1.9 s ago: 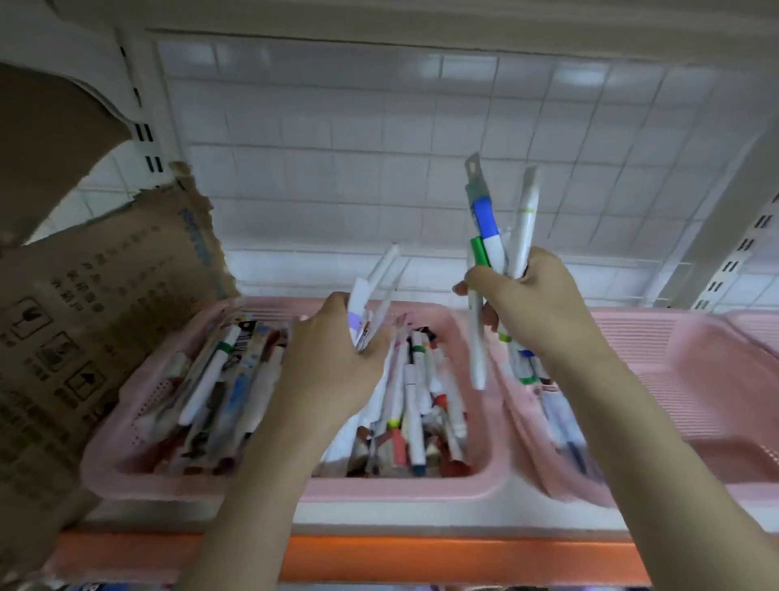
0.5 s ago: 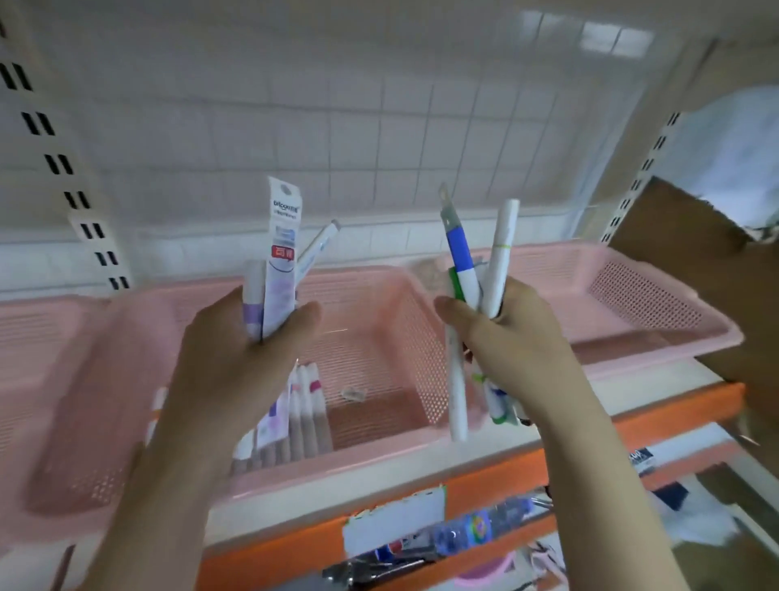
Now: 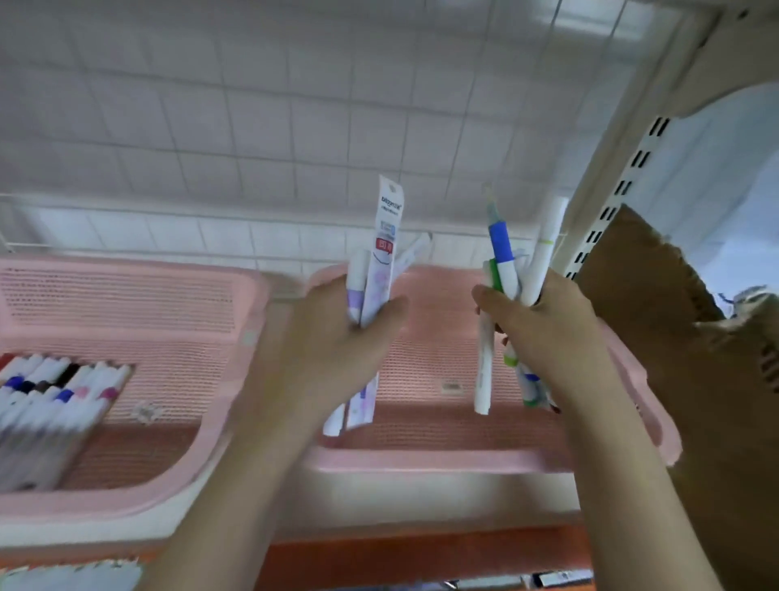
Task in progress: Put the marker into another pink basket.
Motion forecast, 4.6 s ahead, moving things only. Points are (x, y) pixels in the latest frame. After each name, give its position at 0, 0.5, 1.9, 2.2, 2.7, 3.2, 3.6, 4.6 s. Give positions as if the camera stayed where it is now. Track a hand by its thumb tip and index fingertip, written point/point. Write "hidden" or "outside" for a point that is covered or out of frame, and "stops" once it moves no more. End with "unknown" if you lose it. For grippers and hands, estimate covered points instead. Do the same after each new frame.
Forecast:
bunch of white markers with blue and green caps: (516, 305) (521, 339) (369, 402) (362, 411) (386, 398) (373, 398) (365, 283) (139, 221)
white pen refill packet with red label: (377, 299) (401, 362) (163, 261) (151, 282) (160, 298) (182, 303) (129, 276) outside
white marker with purple band: (351, 329) (394, 379) (161, 310) (143, 344) (157, 357) (200, 319) (137, 340) outside
white marker with black end: (404, 260) (451, 347) (56, 264) (9, 293) (58, 325) (165, 322) (51, 273) outside
light blue pen refill packet: (499, 250) (493, 283) (326, 380) (321, 388) (335, 368) (327, 377) (330, 240) (117, 175)
beige eraser: hidden hidden (332, 429) (322, 438) (328, 444) (328, 444) (328, 444) hidden
left hand: (401, 298)/(394, 325) (415, 362)/(417, 362) (202, 243)/(210, 263) (187, 265)/(202, 291) (193, 278)/(206, 287) (213, 281)/(223, 292) (170, 248)/(185, 269) outside
right hand: (480, 284)/(488, 302) (493, 324)/(500, 330) (339, 413)/(347, 420) (334, 423)/(345, 413) (350, 415)/(352, 406) (339, 418)/(355, 411) (319, 278)/(319, 276) (106, 211)/(127, 226)

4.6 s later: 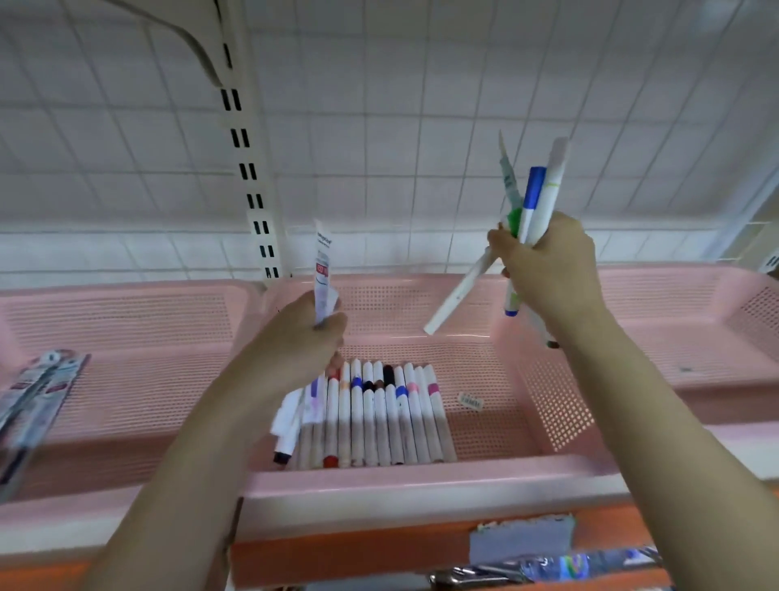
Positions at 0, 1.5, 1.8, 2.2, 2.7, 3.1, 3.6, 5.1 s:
bunch of white markers with blue and green caps: (529, 238) (549, 308) (546, 307) (536, 309) (496, 347) (521, 357) (511, 388) (517, 407)
white pen refill packet with red label: (321, 299) (476, 321) (484, 320) (416, 300) (365, 265) (338, 331) (361, 317) (373, 321)
white marker with purple band: (304, 372) (487, 401) (501, 401) (504, 418) stops
white marker with black end: (298, 408) (554, 411) stops
light blue pen refill packet: (511, 201) (509, 260) (503, 261) (496, 263) (420, 290) (394, 334) (397, 372) (366, 393)
left hand: (345, 308)/(354, 310) (476, 333)/(471, 353) (477, 339)/(474, 354) (422, 312)/(435, 320) (390, 248)/(403, 271) (343, 241)/(347, 259) (376, 256)/(373, 278) (408, 318)/(402, 296)
right hand: (498, 231)/(505, 242) (516, 302)/(525, 294) (513, 304)/(521, 297) (498, 308)/(503, 300) (445, 347)/(450, 350) (488, 344)/(499, 341) (493, 393)/(495, 387) (470, 392)/(486, 385)

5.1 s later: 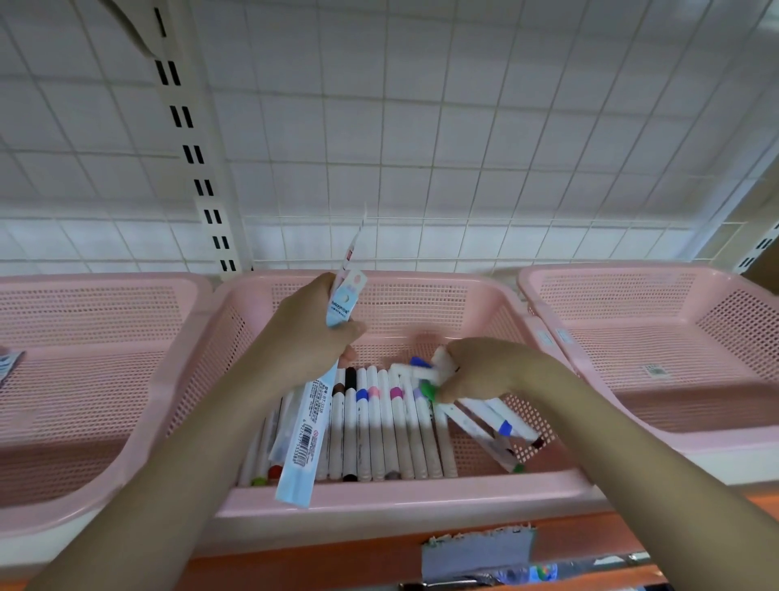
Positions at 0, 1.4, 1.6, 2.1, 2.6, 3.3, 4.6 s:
bunch of white markers with blue and green caps: (477, 412) (463, 420) (464, 424) (464, 416) (429, 455) hidden hidden
white pen refill packet with red label: (326, 319) (310, 293) (308, 289) (302, 273) (113, 257) outside outside
light blue pen refill packet: (316, 396) (300, 396) (300, 396) (294, 392) (213, 352) outside outside
left hand: (364, 317)/(359, 292) (336, 299)/(339, 281) (331, 301)/(336, 286) (322, 287)/(332, 275) (172, 211)/(164, 239) outside outside
right hand: (431, 395)/(448, 387) (421, 357)/(417, 348) (432, 385)/(436, 375) (460, 403)/(470, 402) (268, 335)/(292, 364) outside outside/(4, 416)

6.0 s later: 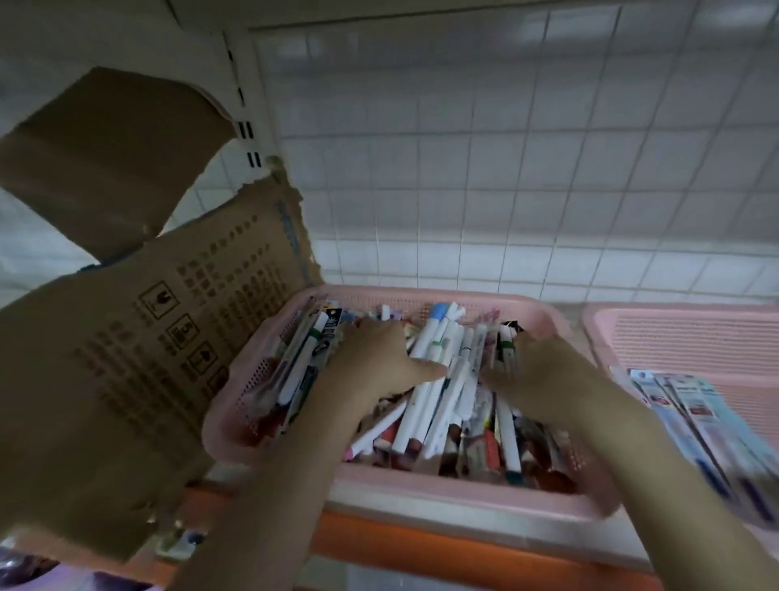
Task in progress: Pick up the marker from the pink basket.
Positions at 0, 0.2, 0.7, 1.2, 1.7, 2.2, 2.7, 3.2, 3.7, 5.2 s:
bunch of white markers with teal and light blue bands: (424, 372) (424, 372) (408, 374) (404, 370) (404, 350) (380, 318) (390, 313) (382, 315) (378, 326) (529, 357)
bunch of white markers with red and grey ends: hidden hidden hidden hidden hidden hidden hidden (542, 319) (494, 380) outside
pink cartoon pen refill packet: (484, 347) (484, 347) (484, 347) (480, 350) (492, 345) (491, 342) (486, 340) (482, 338) (477, 336) outside
left hand: (446, 365)/(399, 348) (465, 352)/(425, 301) (428, 361)/(400, 354) (427, 362)/(403, 362) (407, 356)/(397, 351) (397, 329)/(385, 318) (407, 319)/(394, 313) (400, 319)/(386, 306) (396, 326)/(381, 328) (573, 322)/(568, 347)
right hand: (474, 365)/(503, 370) (441, 380)/(492, 400) (450, 376)/(498, 356) (460, 362)/(504, 342) (465, 363)/(503, 362) (476, 362)/(512, 383) (457, 291)/(464, 340) (521, 296)/(523, 311) (464, 347)/(497, 378) outside

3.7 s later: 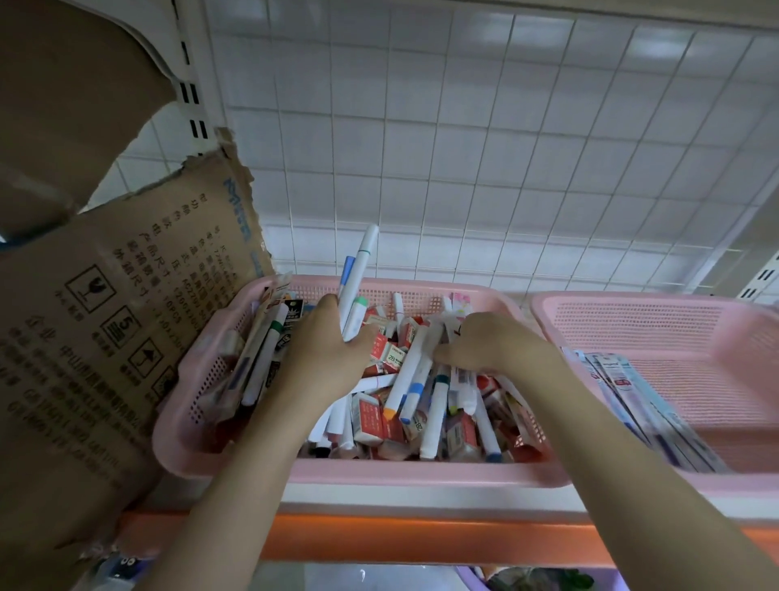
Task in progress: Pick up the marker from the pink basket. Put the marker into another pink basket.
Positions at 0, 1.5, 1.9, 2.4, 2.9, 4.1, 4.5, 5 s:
bunch of white markers with teal and light blue bands: (348, 317) (541, 343) outside outside outside outside outside outside
bunch of white markers with red and grey ends: (463, 366) (751, 309) outside outside outside outside outside outside
pink cartoon pen refill packet: (460, 323) outside outside outside outside outside outside outside
red eraser: hidden (526, 325) outside outside outside outside stops
left hand: (369, 316)/(352, 319) (552, 305)/(548, 329) outside outside outside outside outside outside
right hand: (433, 336)/(466, 363) (709, 347)/(748, 369) outside outside outside outside outside outside

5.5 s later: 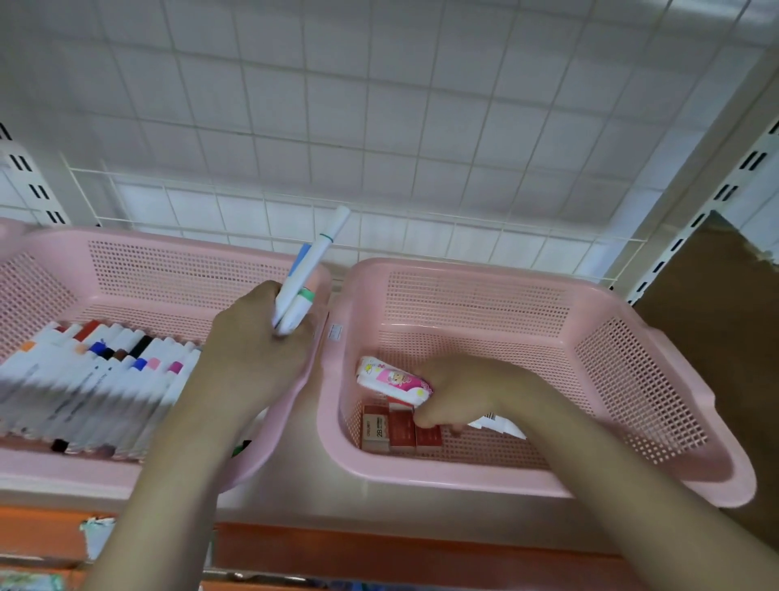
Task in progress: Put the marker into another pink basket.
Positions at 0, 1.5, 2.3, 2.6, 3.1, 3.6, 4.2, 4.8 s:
bunch of white markers with teal and light blue bands: (296, 299) (39, 277) (70, 322) (79, 318) (76, 335) (27, 322) (23, 363) (26, 380)
bunch of white markers with red and grey ends: (481, 417) (92, 222) (240, 382) (249, 400) (235, 411) (235, 411) hidden hidden
pink cartoon pen refill packet: (396, 383) (143, 159) (226, 295) (228, 307) (211, 324) (129, 259) (81, 235) (91, 247)
red eraser: (428, 434) (400, 433) (400, 433) (400, 433) (400, 433) hidden hidden hidden
left hand: (301, 305)/(286, 319) (55, 297)/(34, 272) (116, 288)/(88, 303) (96, 297)/(111, 279) (70, 341)/(82, 320) (61, 280)/(65, 277) (68, 303)/(69, 281) (51, 326)/(63, 307)
right hand: (418, 417)/(421, 410) (92, 200)/(121, 194) (234, 324)/(253, 316) (243, 336)/(256, 340) (239, 354)/(235, 364) (143, 309)/(138, 310) (73, 288)/(84, 280) (91, 299)/(96, 290)

